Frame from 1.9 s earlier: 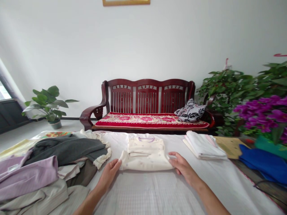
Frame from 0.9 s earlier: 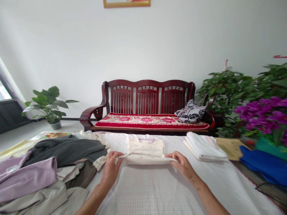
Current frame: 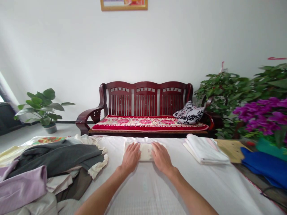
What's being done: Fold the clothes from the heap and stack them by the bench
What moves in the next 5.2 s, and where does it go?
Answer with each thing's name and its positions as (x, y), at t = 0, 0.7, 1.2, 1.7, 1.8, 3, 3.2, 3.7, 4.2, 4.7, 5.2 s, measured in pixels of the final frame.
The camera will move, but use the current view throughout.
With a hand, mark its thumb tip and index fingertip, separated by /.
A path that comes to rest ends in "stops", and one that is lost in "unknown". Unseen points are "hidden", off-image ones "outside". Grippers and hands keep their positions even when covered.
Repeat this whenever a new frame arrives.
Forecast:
cream dotted shirt with lilac collar: (146, 152) (145, 151) (145, 152) (145, 152) (145, 152) (144, 151) (145, 150) (151, 151) (155, 149) stops
left hand: (139, 151)/(140, 145) (129, 150)/(129, 145) (125, 159)/(122, 159) (122, 159)/(122, 160) (120, 159)/(121, 158) unknown
right hand: (153, 150)/(151, 144) (157, 153)/(157, 147) (167, 150)/(169, 146) (168, 151)/(167, 148) (168, 152)/(168, 149) (141, 159)/(144, 149) (142, 159)/(144, 149) (154, 150)/(152, 143) (161, 148)/(162, 142) (165, 147)/(164, 151) unknown

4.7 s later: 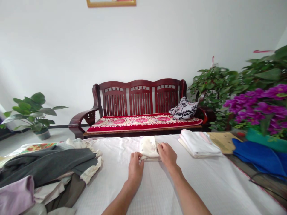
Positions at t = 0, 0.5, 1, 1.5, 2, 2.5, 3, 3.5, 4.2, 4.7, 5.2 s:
cream dotted shirt with lilac collar: (149, 148) (150, 148) (151, 148) (149, 147) (151, 151) (156, 149) (199, 128) (201, 138) (192, 139) (186, 153) (186, 153)
left hand: (141, 161)/(142, 157) (140, 160)/(144, 161) (148, 158)/(148, 148) (150, 163)/(153, 153) (151, 145)/(150, 147) (149, 146)/(148, 142) (133, 170)/(130, 161) (135, 173)/(135, 167) (134, 174)/(138, 173) (133, 192)/(141, 185) (92, 202)/(103, 193)

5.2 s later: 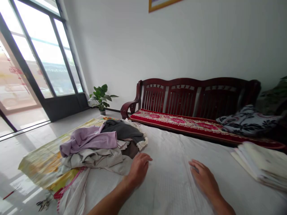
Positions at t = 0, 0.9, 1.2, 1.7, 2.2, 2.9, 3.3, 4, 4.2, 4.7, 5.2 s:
light grey long-sleeved shirt: (96, 160) (96, 160) (96, 160) (105, 161) (108, 151) (120, 161) (114, 160) (148, 180) (147, 181) (149, 180) (156, 169)
lilac garment: (87, 140) (85, 139) (86, 139) (88, 139) (82, 137) (91, 142) (87, 141) (91, 137) (92, 136) (113, 132) (113, 132)
left hand: (146, 163)/(153, 161) (119, 140)/(119, 141) (114, 137)/(114, 136) (99, 154)/(100, 151) (106, 135)/(108, 133) (107, 147)/(108, 140) (97, 135)/(96, 136) (91, 133)/(90, 130) (90, 134)/(89, 129) (119, 166)/(119, 165) (133, 130)/(133, 131)
right hand: (192, 166)/(189, 163) (193, 166)/(189, 163) (192, 166)/(189, 163) (192, 166)/(189, 163) (192, 166)/(189, 163) (182, 165)/(178, 161) (137, 161)/(134, 153) (198, 156)/(200, 151) (189, 156)/(186, 147) (179, 157)/(178, 157) (191, 160)/(189, 159)

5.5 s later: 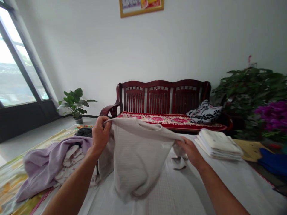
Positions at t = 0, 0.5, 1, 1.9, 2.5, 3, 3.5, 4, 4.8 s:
light grey long-sleeved shirt: (139, 154) (164, 130) (163, 159) (160, 165) (159, 168) (162, 167) (161, 165) (160, 163) (157, 159)
left hand: (110, 121)/(110, 121) (111, 105)/(110, 105) (133, 119)/(132, 120) (134, 159)/(133, 155) (133, 172)/(137, 165) (151, 183)/(154, 164) (152, 188)/(154, 168) (150, 188)/(154, 169) (148, 180)/(153, 168)
right hand: (176, 140)/(173, 140) (219, 117)/(220, 114) (190, 131)/(191, 130) (179, 156)/(176, 151) (181, 156)/(178, 152) (178, 158)/(175, 153) (195, 155)/(196, 150) (189, 145)/(185, 143) (167, 137)/(169, 138)

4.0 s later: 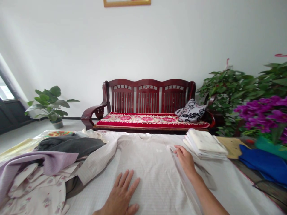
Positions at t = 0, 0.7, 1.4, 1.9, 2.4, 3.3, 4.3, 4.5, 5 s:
light grey long-sleeved shirt: (147, 171) (144, 167) (143, 167) (143, 168) (147, 169) stops
left hand: (135, 205)/(140, 180) (134, 194)/(139, 179) (135, 198)/(139, 179) (136, 202)/(139, 180) (136, 204)/(140, 179) (136, 205)/(139, 180) (133, 175)/(135, 160) (140, 168)/(138, 162) (131, 152)/(130, 151)
right hand: (177, 148)/(174, 146) (155, 140)/(158, 141) (153, 139)/(151, 133) (162, 142)/(160, 139) (181, 152)/(187, 148) (179, 148)/(185, 143) (172, 154)/(164, 145) (171, 151)/(164, 143) (174, 153)/(166, 146)

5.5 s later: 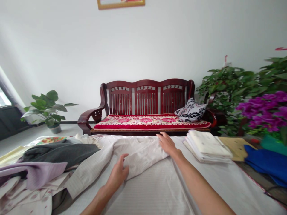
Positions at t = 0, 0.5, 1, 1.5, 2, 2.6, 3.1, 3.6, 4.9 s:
light grey long-sleeved shirt: (146, 173) (146, 173) (145, 172) (145, 172) (141, 175) (140, 176) (143, 174) stops
left hand: (125, 167)/(128, 156) (126, 147)/(125, 139) (125, 145)/(127, 138) (130, 150)/(131, 145) (95, 161)/(93, 155) (107, 142)/(104, 143) (119, 149)/(122, 142) (121, 159)/(124, 148) (130, 150)/(127, 143)
right hand: (160, 141)/(157, 137) (166, 140)/(165, 137) (161, 149)/(159, 143) (158, 154)/(156, 146) (159, 153)/(157, 146) (159, 153)/(158, 146) (162, 153)/(158, 150) (162, 143)/(161, 145) (160, 151)/(158, 143)

